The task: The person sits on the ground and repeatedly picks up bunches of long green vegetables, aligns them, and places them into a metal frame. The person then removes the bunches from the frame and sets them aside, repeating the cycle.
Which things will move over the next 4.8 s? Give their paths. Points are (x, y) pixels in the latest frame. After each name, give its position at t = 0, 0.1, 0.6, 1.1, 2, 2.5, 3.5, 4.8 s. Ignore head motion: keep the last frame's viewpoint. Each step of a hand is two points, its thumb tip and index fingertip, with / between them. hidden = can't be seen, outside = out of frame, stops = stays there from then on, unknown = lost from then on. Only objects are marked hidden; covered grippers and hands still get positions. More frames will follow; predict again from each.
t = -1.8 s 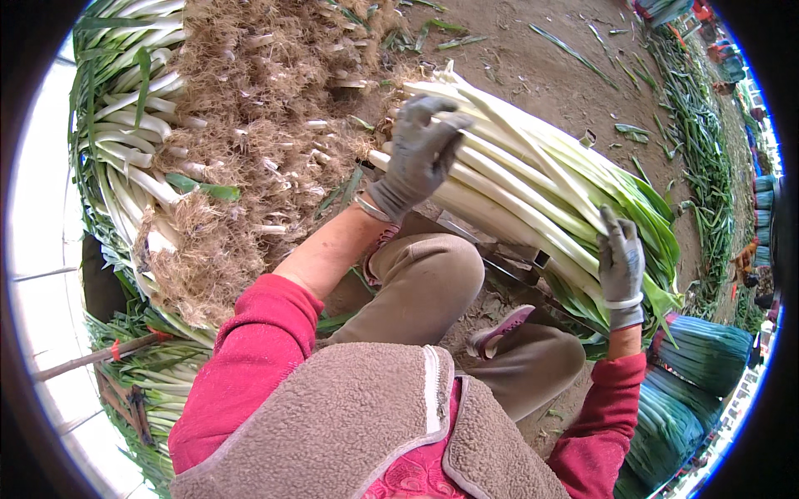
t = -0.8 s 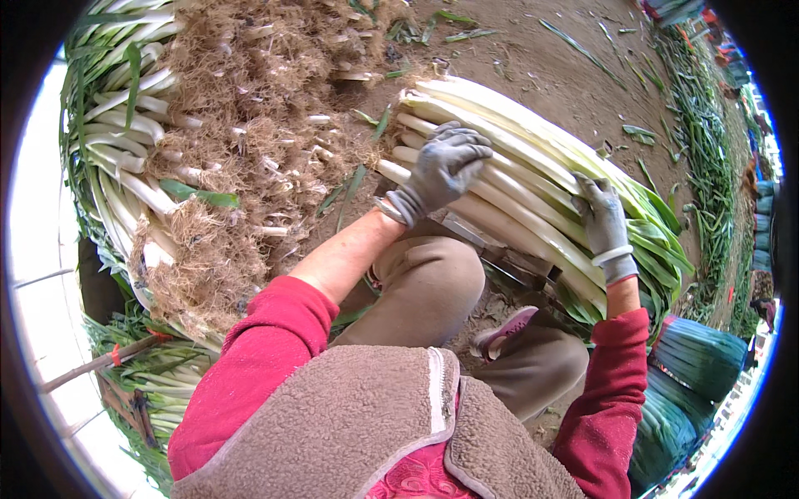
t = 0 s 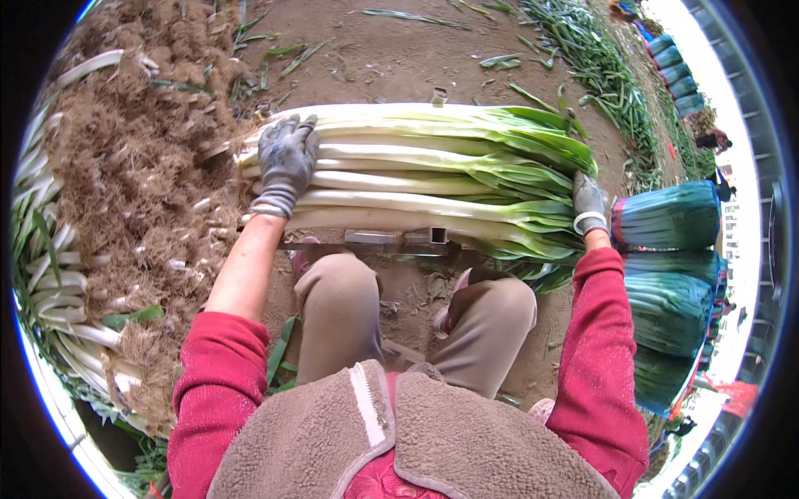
torn green leek leaf: hidden hidden hidden hidden hidden hidden (436, 172) (500, 164)
left hand: (317, 134)/(313, 117) (313, 135)/(310, 117) (370, 115)/(367, 99) (442, 158)/(429, 114) (446, 164)/(426, 118) (442, 158)/(427, 113) (445, 157)/(426, 110) (448, 162)/(430, 118)
right hand: (575, 172)/(577, 176) (591, 187)/(591, 189) (609, 212)/(609, 203) (547, 167)/(551, 160) (483, 256)/(486, 258) (582, 183)/(583, 170) (599, 201)/(585, 183) (521, 189)/(529, 186)

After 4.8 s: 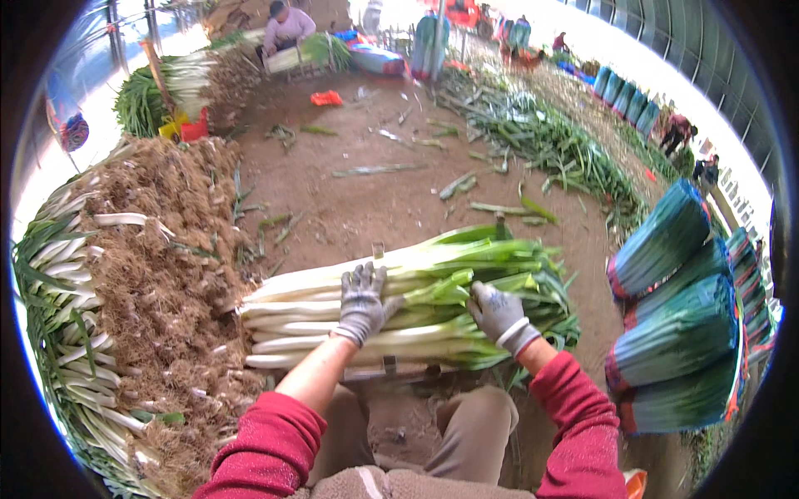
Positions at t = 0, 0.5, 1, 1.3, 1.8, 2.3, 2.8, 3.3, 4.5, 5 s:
long white and green leek: hidden hidden hidden hidden hidden hidden hidden hidden (109, 421) (78, 376)
torn green leek leaf: (452, 287) (482, 319) (549, 146) (530, 157) hidden hidden hidden hidden hidden hidden
torn green leek leaf: hidden hidden (487, 302) (462, 287) (608, 187) hidden hidden hidden hidden hidden
left hand: (401, 299)/(380, 266) (407, 297)/(385, 265) (395, 292)/(381, 260) (385, 294)/(373, 262) (376, 293)/(368, 261) (386, 296)/(375, 265) (315, 429)/(308, 412) outside (160, 429)/(150, 417) (204, 253)/(169, 161)
right hand: (468, 303)/(476, 297) (489, 304)/(480, 304) (630, 158)/(612, 144) (470, 304)/(478, 284) (618, 207)/(600, 198) (422, 286)/(434, 256) (444, 261)/(452, 235) (332, 388)/(327, 376) (327, 397)/(320, 384) (185, 441)/(126, 360)

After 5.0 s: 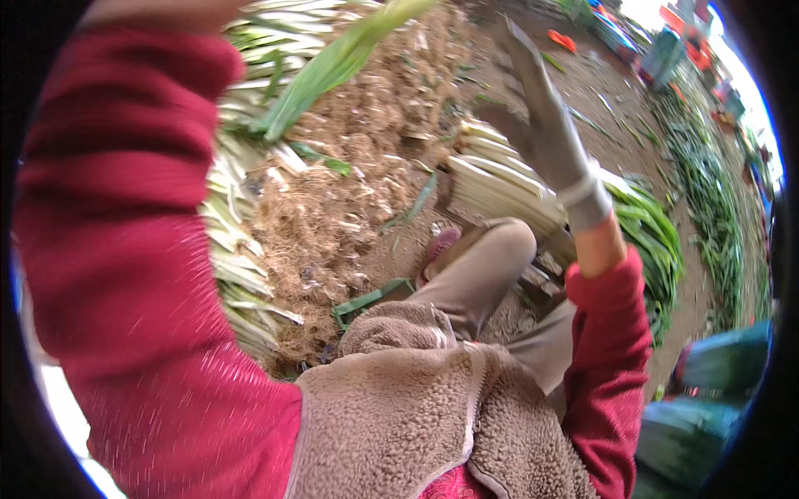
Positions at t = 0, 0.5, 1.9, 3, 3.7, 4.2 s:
long white and green leek: (375, 27) hidden (553, 216) (576, 238) (561, 233) (547, 208)
right hand: (477, 118)/(506, 38) (731, 179)/(741, 150) (589, 252)/(586, 224) (661, 306)/(665, 290) (638, 324)/(654, 301) (636, 278)/(643, 256)

